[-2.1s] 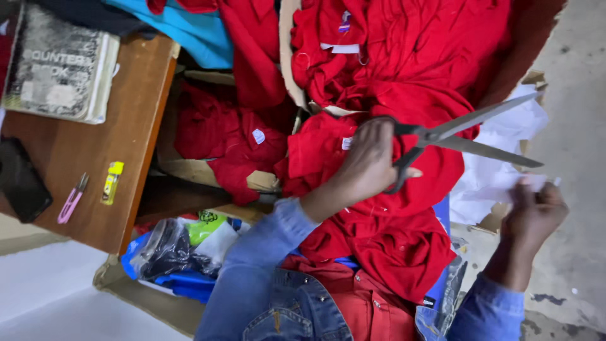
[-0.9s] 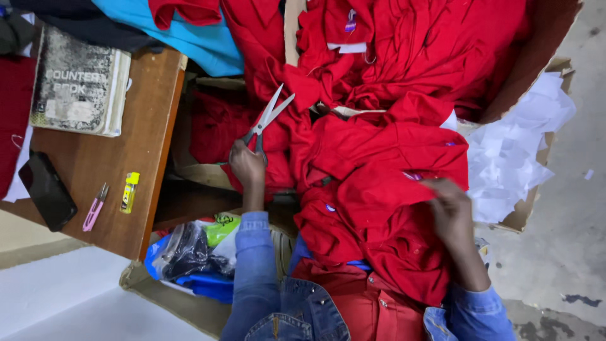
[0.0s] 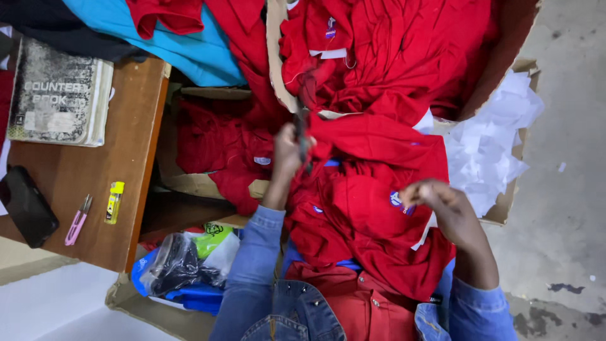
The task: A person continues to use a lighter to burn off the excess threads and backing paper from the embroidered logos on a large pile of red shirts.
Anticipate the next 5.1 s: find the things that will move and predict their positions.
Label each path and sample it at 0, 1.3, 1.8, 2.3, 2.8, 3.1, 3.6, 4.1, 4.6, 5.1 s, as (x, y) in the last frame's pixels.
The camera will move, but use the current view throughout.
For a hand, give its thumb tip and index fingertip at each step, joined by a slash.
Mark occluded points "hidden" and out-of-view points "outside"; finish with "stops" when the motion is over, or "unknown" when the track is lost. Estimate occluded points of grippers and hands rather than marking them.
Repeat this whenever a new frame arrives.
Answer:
large black-handled scissors: (303, 128) (374, 131) (396, 134) (359, 150) (368, 163) (380, 180) (314, 135) (375, 161) (344, 164) (331, 159)
red polo shirt: (383, 170) (385, 140) (385, 139) (383, 148) (391, 151) (396, 153) (389, 153) (381, 140) (389, 138) (394, 145)
white backing paper piece: hidden hidden hidden hidden (376, 214) (384, 223) (445, 183) (417, 181) (408, 187) (381, 190)
left hand: (316, 143)/(306, 133) (376, 160)/(364, 147) (390, 161)/(381, 157) (383, 189)/(368, 169) (373, 220)/(370, 205) (380, 227)/(364, 219) (356, 167)/(344, 162) (401, 209)/(379, 187) (374, 213)/(361, 185) (354, 205)/(347, 185)
right hand: (419, 192)/(404, 194) (403, 175)/(409, 180) (410, 159)/(414, 161) (377, 213)/(373, 205) (422, 183)/(385, 167) (392, 215)/(388, 201) (422, 199)/(423, 195) (450, 184)/(438, 168) (432, 197)/(425, 181) (370, 248)/(377, 230)

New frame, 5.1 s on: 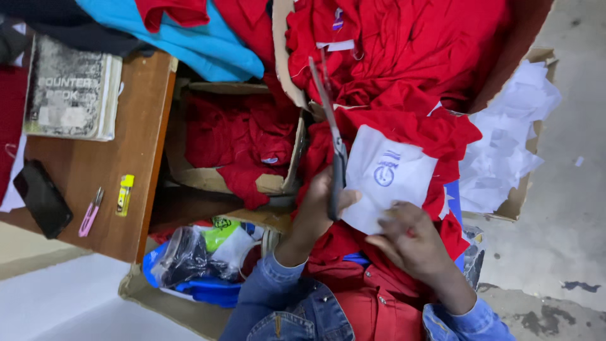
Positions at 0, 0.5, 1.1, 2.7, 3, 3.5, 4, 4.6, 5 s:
large black-handled scissors: (338, 146) (315, 131) (390, 158) (395, 222) (395, 215) (398, 214) (390, 212) (358, 217) (355, 234)
red polo shirt: (402, 131) (398, 137) (386, 135) (384, 140) (385, 138) (384, 141) (391, 139) (393, 142) (404, 139)
white backing paper piece: (388, 178) (385, 181) (407, 176) (460, 189) (453, 197) (450, 209) (445, 204) (427, 198) (470, 206)
left hand: (360, 192)/(354, 173) (345, 173)/(346, 167) (398, 200)/(391, 186) (383, 261)/(373, 248) (384, 255)/(375, 241) (388, 254)/(377, 241) (364, 248)/(362, 235) (316, 220)/(317, 217) (327, 257)/(322, 247)
right hand: (375, 237)/(382, 219) (401, 212)/(394, 192) (401, 229)/(411, 169) (426, 221)/(437, 203) (419, 212)/(395, 209) (417, 218)/(394, 232) (423, 227)/(420, 232) (406, 206)/(411, 196) (448, 204)/(461, 183)

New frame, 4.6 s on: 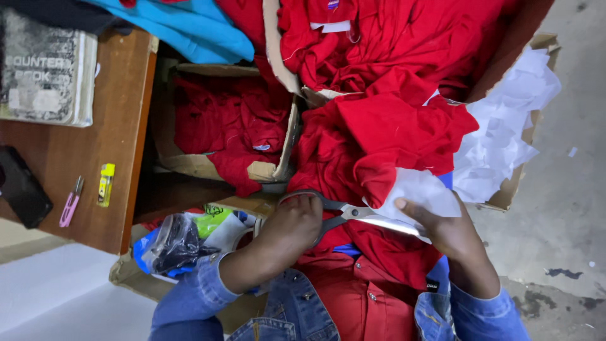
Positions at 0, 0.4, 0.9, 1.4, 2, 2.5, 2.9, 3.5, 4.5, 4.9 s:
large black-handled scissors: (350, 212) (347, 229) (356, 221) (358, 220) (359, 220) (354, 216) (372, 141) (318, 153) (316, 146) (329, 240)
red polo shirt: (388, 134) (400, 132) (393, 132) (393, 135) (395, 134) (389, 138) (397, 140) (401, 134) (390, 142) (392, 141)
white backing paper piece: (421, 194) (466, 204) (435, 211) (423, 225) (436, 218) (411, 230) (527, 151) hidden hidden hidden
white backing paper scrap: hidden hidden hidden hidden hidden hidden hidden hidden (389, 212) (392, 194)
left hand: (307, 215)/(308, 212) (317, 252)/(313, 242) (342, 255)/(324, 239) (338, 253)/(328, 242) (345, 255)/(326, 237) (335, 246)/(330, 231) (357, 175)/(353, 153) (363, 179)/(352, 172) (356, 188)/(346, 177) (319, 261)/(311, 250)
right hand: (400, 202)/(405, 191) (442, 203)/(457, 180) (408, 212)/(415, 218) (394, 224)/(407, 231) (408, 224)/(407, 226) (398, 226)/(389, 221) (510, 145)/(508, 147) (410, 182)/(378, 204) (385, 220)/(387, 217) (390, 195)/(393, 193)

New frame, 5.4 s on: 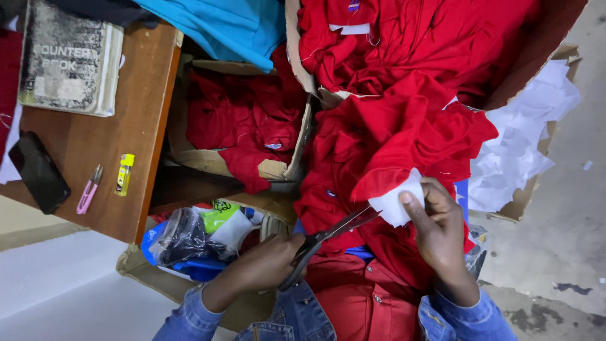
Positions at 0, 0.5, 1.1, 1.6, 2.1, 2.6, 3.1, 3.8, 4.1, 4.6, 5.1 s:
large black-handled scissors: (324, 237) (332, 233) (345, 233) (351, 232) (350, 135) (354, 128) (368, 139) (378, 141) (380, 144) (371, 221) (355, 211)
red polo shirt: (407, 140) (393, 148) (389, 146) (390, 145) (411, 144) (410, 136) (411, 137) (418, 139) (421, 141) (416, 135) (417, 130)
white backing paper scrap: (398, 201) (380, 215) (383, 224) (374, 231) (492, 184) hidden hidden hidden hidden hidden hidden
left hand: (303, 266)/(297, 253) (308, 263)/(305, 249) (315, 257)/(313, 250) (327, 255)/(324, 249) (346, 164)/(342, 147) (367, 161)/(368, 144) (384, 175)/(380, 159) (401, 194)/(394, 171) (404, 194)/(399, 177) (357, 248)/(345, 241) (343, 240)/(331, 237)
right hand: (405, 194)/(402, 200) (379, 214)/(385, 225) (380, 224)/(380, 227) (373, 229)/(374, 235) (498, 179)/(489, 170) (460, 144)/(460, 144) (410, 167)/(413, 166) (431, 175)/(440, 172) (399, 201)/(416, 195) (426, 167)/(418, 173) (430, 156)/(421, 170)

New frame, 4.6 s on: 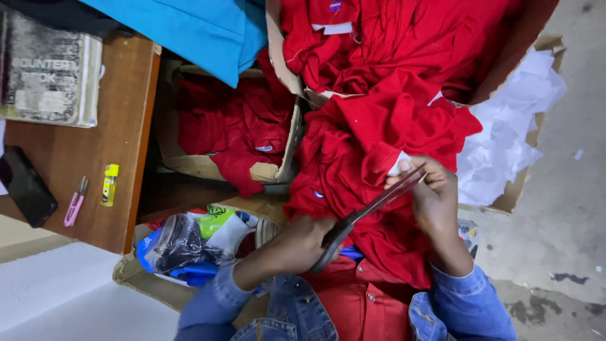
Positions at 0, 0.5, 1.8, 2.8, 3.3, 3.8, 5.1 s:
large black-handled scissors: (352, 219) (338, 210) (355, 144) (364, 204) (339, 215) (345, 208) (295, 108)
red polo shirt: (393, 131) (393, 126) (394, 132) (396, 131) (398, 125) (396, 126) (373, 138)
left hand: (340, 246)/(328, 240) (326, 240)/(315, 237) (359, 180)/(337, 149) (354, 232)/(338, 231) (329, 248)/(315, 243) (339, 237)/(326, 235) (340, 156)/(324, 125)
right hand: (404, 162)/(396, 168) (406, 151)/(398, 165) (497, 152)/(505, 130) (404, 171)/(405, 171) (405, 161)/(407, 163) (392, 168)/(395, 170) (383, 146)/(388, 115)

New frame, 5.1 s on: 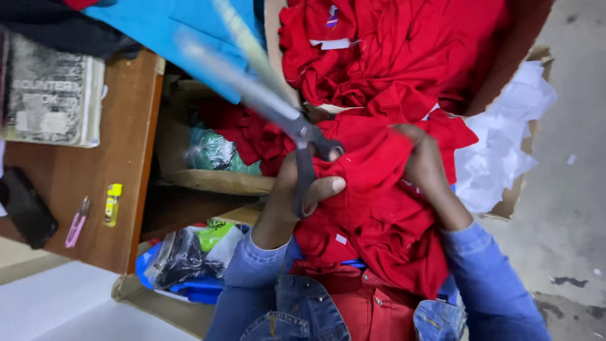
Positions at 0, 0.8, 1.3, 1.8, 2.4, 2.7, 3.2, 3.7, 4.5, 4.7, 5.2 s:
large black-handled scissors: (298, 128) (231, 102) (315, 106) (332, 97) (403, 156) (315, 140) (353, 164) (399, 210) (410, 152) (363, 157) (358, 268)
red polo shirt: (374, 152) (205, 89) (252, 132) stops
red polo shirt: hidden (391, 146) (383, 137) (375, 130) (356, 149) (351, 151) (347, 161) (361, 171) (362, 160) (381, 165) (372, 162)
left hand: (344, 173)/(328, 142) (226, 114)/(202, 109) (326, 119)/(307, 110) (367, 159)/(356, 135) (389, 173)/(384, 165) (348, 171)/(345, 162) (376, 210)/(365, 195) (393, 232)/(395, 237) (393, 187)/(391, 173) (386, 195)/(376, 179) (341, 297)/(335, 294)
right hand: (384, 159)/(388, 129) (351, 162)/(351, 158) (351, 156)/(353, 153) (406, 148)/(414, 113) (457, 187)/(434, 163) (409, 206)/(420, 180) (412, 235)/(424, 229) (433, 189)/(433, 191) (443, 205)/(432, 221) (447, 194)/(440, 202) (454, 170)/(438, 168)

